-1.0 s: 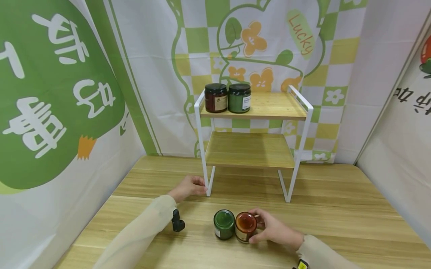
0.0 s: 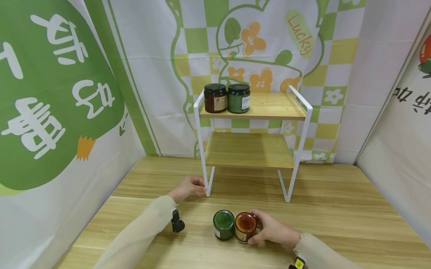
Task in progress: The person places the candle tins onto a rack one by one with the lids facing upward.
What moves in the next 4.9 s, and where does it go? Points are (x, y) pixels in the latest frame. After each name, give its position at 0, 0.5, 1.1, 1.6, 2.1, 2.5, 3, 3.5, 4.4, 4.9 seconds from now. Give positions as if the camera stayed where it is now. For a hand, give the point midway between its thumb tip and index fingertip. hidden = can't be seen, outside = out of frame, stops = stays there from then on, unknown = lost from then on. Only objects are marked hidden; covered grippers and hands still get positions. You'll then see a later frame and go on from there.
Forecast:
amber candle jar with silver lid: (245, 226) (245, 226) (247, 223) (253, 194) (255, 190) (253, 195) (256, 190) (257, 187) (267, 154) (271, 116)
right hand: (238, 227) (238, 226) (239, 222) (244, 194) (245, 186) (245, 188) (248, 185) (251, 182) (260, 149) (264, 110)

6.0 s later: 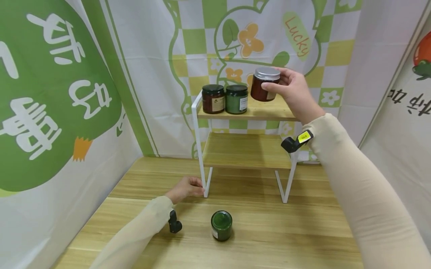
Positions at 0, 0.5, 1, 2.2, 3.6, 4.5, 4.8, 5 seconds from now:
amber candle jar with silver lid: (265, 84) (263, 92) (260, 96) stops
right hand: (257, 79) (254, 87) (252, 92) (253, 94) (267, 74) (241, 150) (236, 172) (234, 181)

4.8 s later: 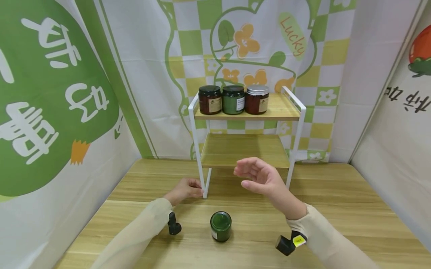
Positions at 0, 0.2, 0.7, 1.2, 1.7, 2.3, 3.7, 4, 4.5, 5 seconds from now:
green candle jar with black lid: (220, 226) (220, 226) (220, 226) (220, 226) (220, 226) (221, 226) (227, 214) (233, 204) (240, 202) (243, 198)
right hand: (233, 173) (232, 181) (226, 196) (224, 204) (220, 215) (215, 222) (219, 214) (225, 202) (233, 195) (236, 194)

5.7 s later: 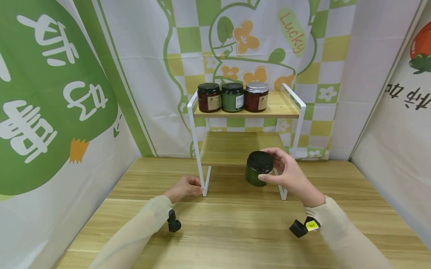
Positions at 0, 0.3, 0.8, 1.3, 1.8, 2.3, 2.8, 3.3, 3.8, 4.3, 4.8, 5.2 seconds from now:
green candle jar with black lid: (259, 168) (271, 149) (282, 115) (290, 85) (287, 82) (287, 85) (283, 91) (281, 95) stops
right hand: (253, 163) (265, 144) (276, 111) (283, 82) (281, 78) (280, 81) (276, 87) (274, 90) stops

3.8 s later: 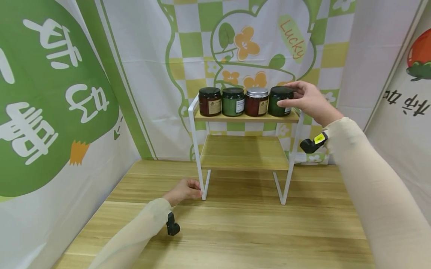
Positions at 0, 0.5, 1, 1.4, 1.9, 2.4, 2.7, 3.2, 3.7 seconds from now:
right hand: (273, 96) (273, 96) (273, 97) (272, 96) (273, 95) (284, 82) (297, 79) (312, 95) (309, 121)

